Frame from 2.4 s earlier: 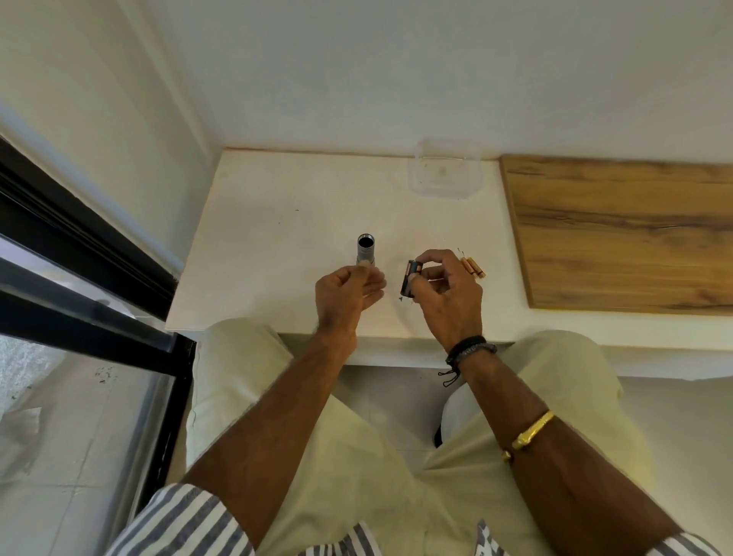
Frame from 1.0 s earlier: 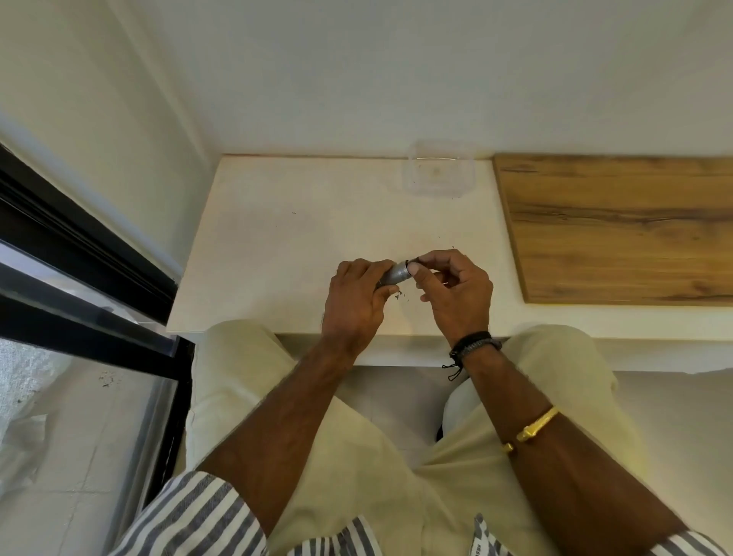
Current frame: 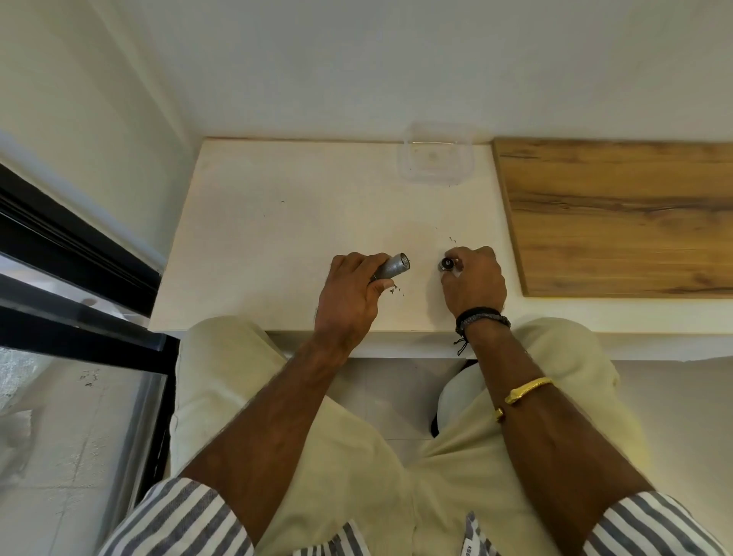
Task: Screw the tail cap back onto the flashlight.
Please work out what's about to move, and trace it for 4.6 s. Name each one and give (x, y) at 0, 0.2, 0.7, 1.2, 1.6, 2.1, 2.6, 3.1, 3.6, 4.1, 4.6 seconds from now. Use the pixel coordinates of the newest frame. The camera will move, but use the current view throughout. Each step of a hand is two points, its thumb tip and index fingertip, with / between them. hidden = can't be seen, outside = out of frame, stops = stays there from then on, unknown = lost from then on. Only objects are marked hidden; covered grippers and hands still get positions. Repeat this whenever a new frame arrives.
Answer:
flashlight tail cap: (448, 264) (445, 267) (425, 256) (410, 270) (408, 272) (407, 276) (406, 271) (405, 273) (415, 281) (409, 271) (405, 268)
left hand: (385, 278)/(381, 260) (385, 278)/(382, 260) (380, 281)/(381, 260) (373, 283)/(380, 264) (370, 285)/(379, 266) (369, 287)/(380, 269) (371, 285)/(380, 265) (368, 286)/(378, 267) (378, 288)/(388, 270) (372, 287)/(381, 267) (370, 285)/(378, 265)
right hand: (450, 269)/(449, 257) (441, 270)/(448, 260) (424, 267)/(423, 241) (407, 284)/(409, 262) (406, 284)/(405, 261) (410, 286)/(405, 265) (409, 279)/(405, 260) (408, 281)/(405, 264) (415, 254)/(414, 288) (413, 275)/(406, 266) (406, 279)/(404, 254)

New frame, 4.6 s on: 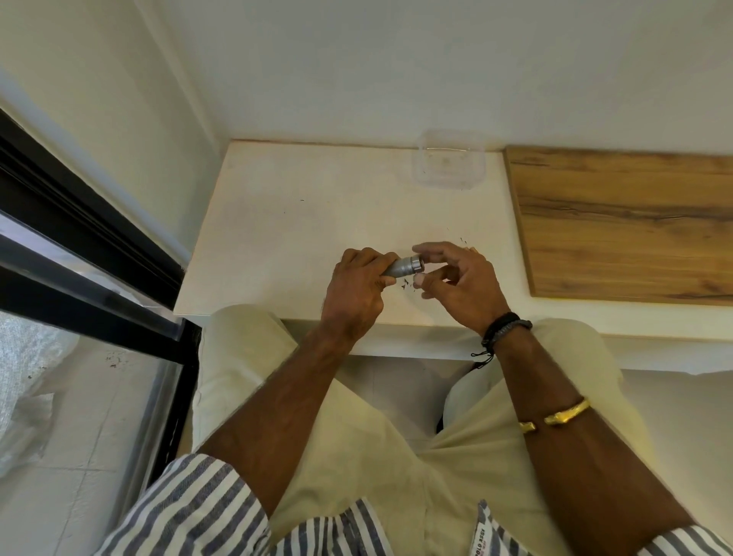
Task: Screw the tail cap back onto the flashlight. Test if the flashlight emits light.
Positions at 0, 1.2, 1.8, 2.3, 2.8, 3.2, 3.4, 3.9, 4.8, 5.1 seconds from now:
silver flashlight: (396, 268) (400, 274) (402, 276) (401, 274) (400, 273) (403, 275) (401, 274) (405, 277) (426, 271) (449, 277)
flashlight tail cap: (417, 264) (422, 268) (420, 271) (420, 268) (420, 268) (422, 272) (424, 268) (424, 269) (451, 252) (482, 264)
left hand: (383, 278)/(392, 260) (388, 282)/(397, 265) (391, 281)/(399, 265) (390, 282)/(398, 265) (389, 280)/(396, 262) (391, 282)/(400, 266) (389, 281)/(396, 263) (397, 281)/(405, 272) (389, 252)/(388, 247) (334, 236)/(372, 242)
right hand: (418, 272)/(417, 249) (419, 272)/(419, 267) (422, 263)/(426, 277) (422, 272)/(422, 265) (420, 278)/(416, 259) (424, 259)/(423, 276) (422, 277)/(416, 259) (421, 267)/(422, 262) (450, 250)/(436, 250) (479, 258)/(467, 256)

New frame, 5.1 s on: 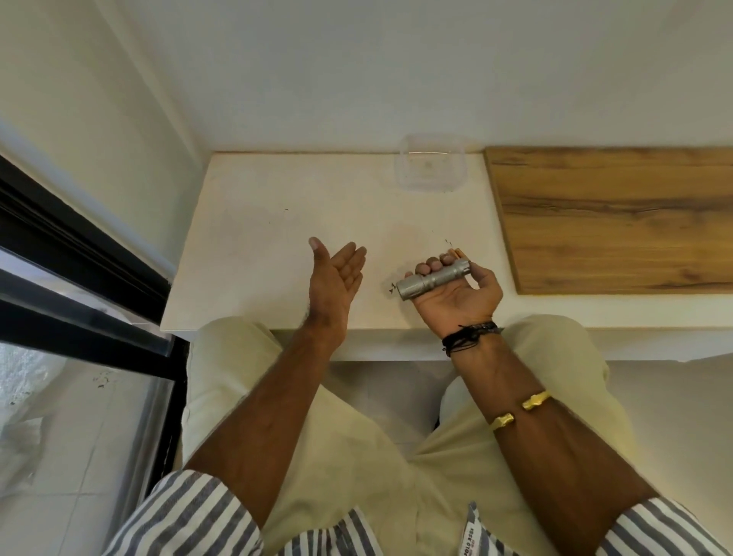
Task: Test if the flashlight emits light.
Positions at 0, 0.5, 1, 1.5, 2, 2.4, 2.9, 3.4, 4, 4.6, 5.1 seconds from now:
silver flashlight: (433, 280) (438, 273) (437, 274) (439, 273) (437, 273) (434, 269) (435, 238) (445, 251) (446, 243) (464, 265) (458, 265)
flashlight tail cap: (464, 266) (472, 264) (472, 266) (473, 265) (471, 265) (464, 256) (448, 241) (474, 233) (481, 231) (499, 254) (492, 252)
left hand: (316, 245)/(355, 248) (305, 241)/(357, 251) (304, 244)/(356, 251) (308, 242)/(358, 251) (308, 243)/(359, 251) (306, 241)/(358, 250) (295, 244)/(342, 248) (295, 243)/(341, 248) (296, 242)/(345, 250) (307, 242)/(355, 254) (313, 244)/(355, 253)
right hand: (461, 260)/(449, 258) (470, 262)/(459, 259) (469, 262)/(459, 260) (470, 263)/(459, 261) (469, 263)/(459, 262) (454, 251)/(447, 248) (421, 245)/(434, 225) (442, 239)/(452, 232) (460, 234)/(458, 226) (499, 249)/(478, 245) (492, 247)/(471, 249)

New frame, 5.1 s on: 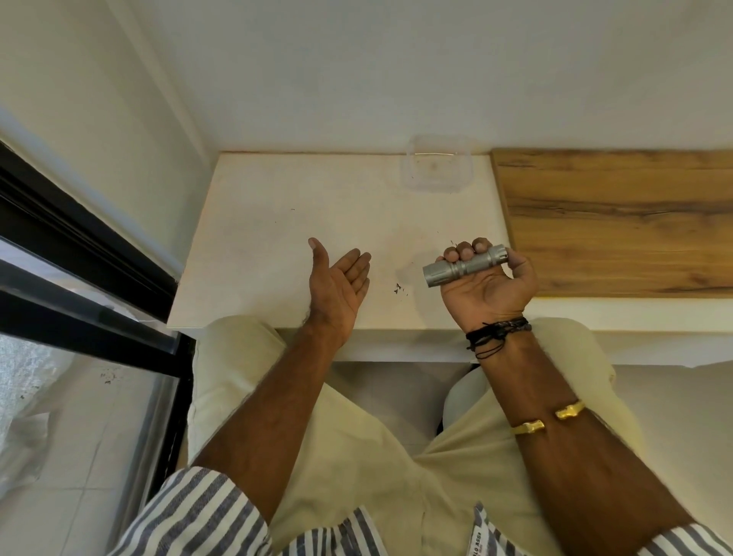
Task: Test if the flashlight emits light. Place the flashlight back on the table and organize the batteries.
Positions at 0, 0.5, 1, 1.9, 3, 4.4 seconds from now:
silver flashlight: (465, 266) (426, 270) (404, 265) (370, 162) (359, 136) (360, 137)
flashlight tail cap: (499, 253) (440, 249) (415, 253) (374, 149) (360, 122) (360, 117)
left hand: (320, 243)/(361, 253) (400, 286)/(392, 267) (402, 282)/(395, 266) (370, 179)/(366, 166) (360, 148)/(359, 141) (446, 264)/(450, 262)
right hand: (499, 248)/(479, 250) (419, 251)/(419, 240) (399, 257)/(401, 241) (368, 167)/(374, 150) (359, 143)/(364, 125) (462, 256)/(472, 250)

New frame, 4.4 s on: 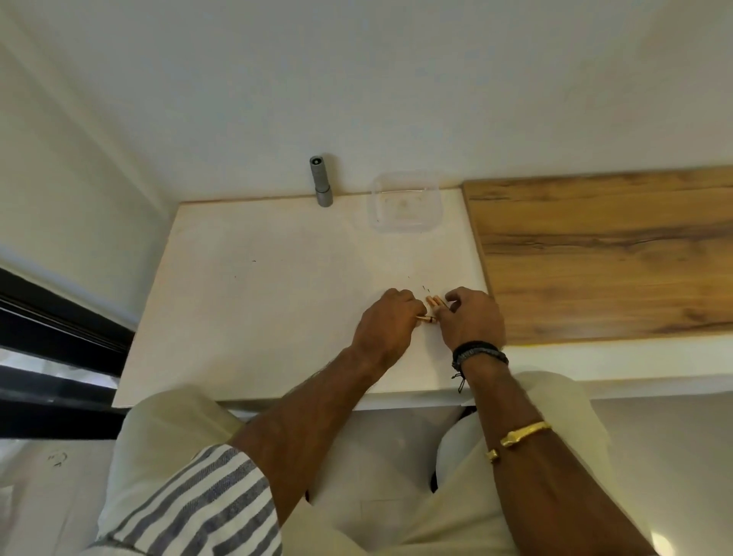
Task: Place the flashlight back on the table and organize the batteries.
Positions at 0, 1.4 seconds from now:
copper-colored batteries: (434, 306) (401, 200)
left hand: (418, 314)/(423, 310) (393, 204)/(395, 200)
right hand: (435, 303)/(446, 295) (416, 201)/(412, 198)

